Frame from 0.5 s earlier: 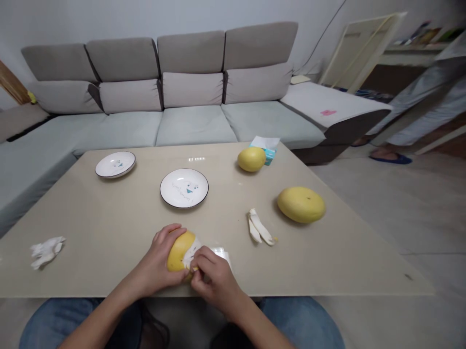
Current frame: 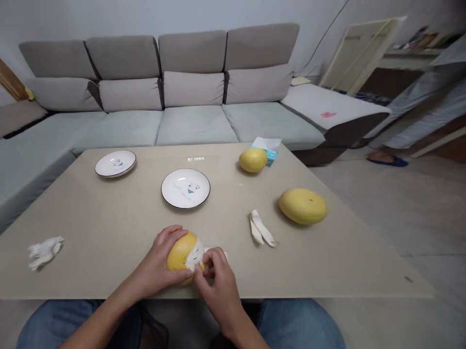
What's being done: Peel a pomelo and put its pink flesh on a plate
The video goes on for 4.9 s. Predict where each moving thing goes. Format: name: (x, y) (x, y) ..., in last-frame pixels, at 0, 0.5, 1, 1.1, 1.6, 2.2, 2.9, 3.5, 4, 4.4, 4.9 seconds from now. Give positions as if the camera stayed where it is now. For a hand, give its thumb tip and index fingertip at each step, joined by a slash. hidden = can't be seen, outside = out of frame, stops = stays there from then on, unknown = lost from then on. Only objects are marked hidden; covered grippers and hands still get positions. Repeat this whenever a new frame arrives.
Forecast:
partly peeled pomelo: (185, 255) (186, 257) (179, 259) (179, 259) (175, 262) (167, 263) (163, 267) (164, 269) (165, 272) (163, 272) (161, 271)
curved pomelo peel strip: hidden (208, 268) (206, 263) (206, 263) (200, 262) (191, 263) (185, 257) (186, 257) (186, 255) (182, 254) (208, 231)
left hand: (188, 269)/(188, 233) (186, 272)/(188, 238) (180, 271)/(180, 238) (178, 272)/(179, 240) (173, 266)/(169, 234) (168, 266)/(165, 238) (164, 277)/(162, 240) (166, 272)/(166, 242) (165, 278)/(167, 246) (166, 277)/(168, 244) (161, 274)/(164, 243)
right hand: (200, 268)/(202, 263) (202, 271)/(190, 253) (203, 261)/(191, 252) (202, 261)/(190, 255) (197, 262)/(188, 259) (190, 268)/(182, 258) (187, 264)/(181, 260) (185, 258)/(180, 258) (184, 255)/(179, 255) (184, 254)/(183, 257) (215, 231)/(209, 229)

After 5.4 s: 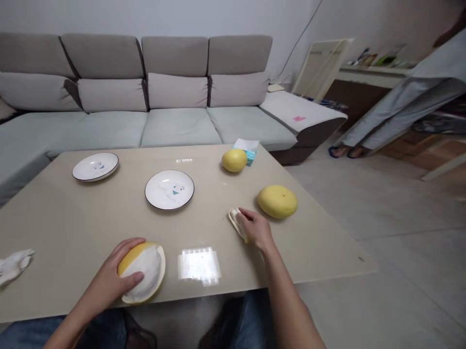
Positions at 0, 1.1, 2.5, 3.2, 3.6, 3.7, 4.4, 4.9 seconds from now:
partly peeled pomelo: (143, 272) (146, 261) (157, 262) (154, 263) (153, 264) (152, 265) (153, 267) (146, 273)
curved pomelo peel strip: (241, 215) (249, 222) stops
long yellow pomelo peel strip: hidden hidden (178, 269) (182, 269) (181, 259) (178, 258) (176, 251) (165, 254)
left hand: (141, 266)/(144, 242) (147, 237)/(147, 230) (157, 266)/(156, 237) (151, 271)/(152, 240) (148, 279)/(150, 243) (147, 280)/(150, 243) (143, 286)/(152, 245) (144, 285)/(148, 242)
right hand: (241, 212)/(238, 210) (194, 266)/(187, 267) (175, 275)/(177, 258) (181, 266)/(174, 269) (181, 262)/(171, 259) (180, 262)/(170, 256) (176, 252)/(174, 255) (170, 262)/(163, 256)

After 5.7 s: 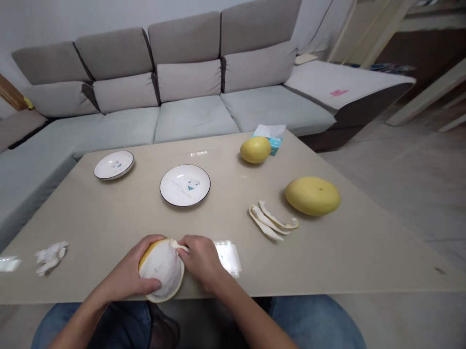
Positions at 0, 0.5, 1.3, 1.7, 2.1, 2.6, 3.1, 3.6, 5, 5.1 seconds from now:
partly peeled pomelo: (162, 269) (160, 266) (157, 263) (160, 259) (165, 258) (163, 261) (168, 261) (171, 259) (178, 260) (176, 259)
long yellow pomelo peel strip: (180, 246) (176, 243) (257, 209) (263, 218) (270, 222) stops
left hand: (153, 281)/(165, 240) (156, 275)/(164, 237) (150, 260)/(162, 237) (159, 246)/(165, 232) (161, 235)/(166, 228) (155, 272)/(158, 233) (167, 277)/(167, 238) (171, 276)/(172, 240) (177, 273)/(179, 239) (176, 269)/(178, 235)
right hand: (179, 249)/(177, 246) (178, 246)/(173, 252) (267, 216)/(254, 203) (272, 220)/(263, 208) (193, 276)/(192, 256) (178, 276)/(182, 254) (180, 276)/(188, 254) (187, 278)/(187, 262) (191, 281)/(190, 245) (193, 277)/(192, 244)

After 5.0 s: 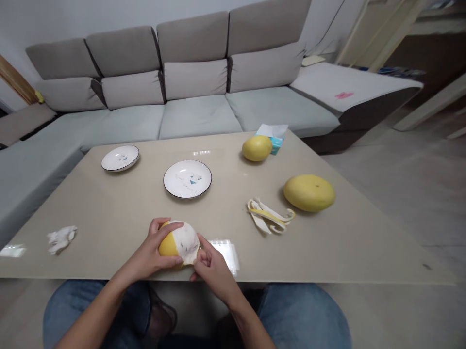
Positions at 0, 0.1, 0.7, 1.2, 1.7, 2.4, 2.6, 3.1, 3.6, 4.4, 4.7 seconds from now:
partly peeled pomelo: (179, 244) (178, 243) (179, 232) (177, 233) (178, 235) (176, 239) (173, 237) (171, 240) (165, 242) (165, 245) (161, 244)
short pomelo peel strip: hidden hidden hidden (194, 240) (197, 247) (198, 251) (197, 250) (198, 249) (185, 256) (187, 252) (185, 246)
left hand: (178, 256)/(181, 226) (177, 251)/(180, 223) (174, 222)/(180, 212) (169, 223)/(177, 214) (180, 246)/(179, 222) (175, 250)/(173, 229) (173, 250)/(170, 229) (170, 254)/(166, 233) (164, 246)/(155, 220) (166, 250)/(164, 228) (165, 250)/(162, 228)
right hand: (191, 262)/(191, 233) (193, 259)/(193, 232) (193, 242)/(186, 243) (194, 240)/(193, 240) (195, 248)/(191, 244) (195, 250)/(185, 240) (195, 248)/(186, 246) (194, 244)/(188, 251) (187, 251)/(182, 255) (189, 249)/(181, 246) (186, 243)/(180, 241)

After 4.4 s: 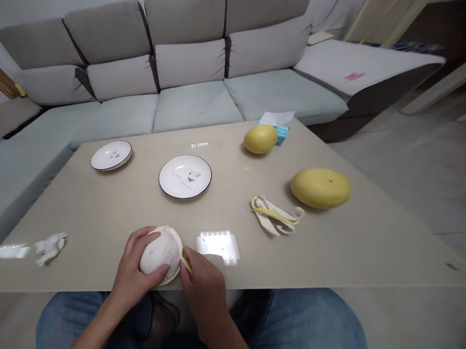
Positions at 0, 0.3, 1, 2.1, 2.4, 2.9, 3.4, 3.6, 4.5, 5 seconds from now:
partly peeled pomelo: (161, 255) (157, 255) (159, 256) (152, 261) (152, 263) (154, 264) (155, 263) (156, 264) (155, 247) (162, 247)
short pomelo peel strip: (186, 263) (184, 255) (183, 242) (226, 199) (253, 200) (248, 222) stops
small pomelo peel scrap: hidden hidden hidden hidden hidden (172, 239) (174, 240) (179, 241) (264, 206) (283, 199)
left hand: (163, 260)/(160, 236) (161, 260)/(157, 236) (160, 267)/(159, 239) (148, 281)/(151, 246) (147, 283)/(151, 246) (152, 285)/(155, 247) (152, 287)/(157, 249) (152, 288)/(159, 252) (144, 252)/(150, 222) (159, 247)/(154, 222)
right hand: (188, 258)/(180, 254) (185, 251)/(178, 248) (180, 240)/(178, 242) (229, 201)/(223, 196) (250, 203)/(248, 195) (177, 246)/(173, 245) (178, 250)/(176, 243) (182, 248)/(178, 244) (259, 223)/(249, 209) (178, 268)/(180, 246)

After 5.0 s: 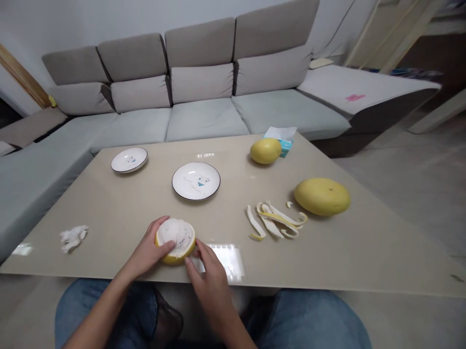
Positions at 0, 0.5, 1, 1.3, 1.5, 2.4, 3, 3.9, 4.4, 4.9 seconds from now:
partly peeled pomelo: (175, 240) (177, 241) (179, 241) (178, 241) (176, 238) (180, 231) (182, 225) (183, 226) (185, 229) (183, 236)
left hand: (173, 239)/(169, 218) (176, 241)/(168, 220) (177, 243)/(170, 220) (177, 241)/(170, 220) (173, 234)/(167, 217) (180, 216)/(182, 211) (183, 232)/(178, 207) (184, 240)/(182, 209) (186, 245)/(182, 215) (187, 251)/(178, 228)
right hand: (190, 259)/(192, 239) (188, 259)/(193, 241) (189, 260)/(192, 245) (190, 259)/(191, 245) (192, 253)/(192, 236) (190, 245)/(187, 249) (194, 235)/(186, 235) (198, 239)/(193, 240) (193, 244)/(201, 233) (200, 246)/(199, 232)

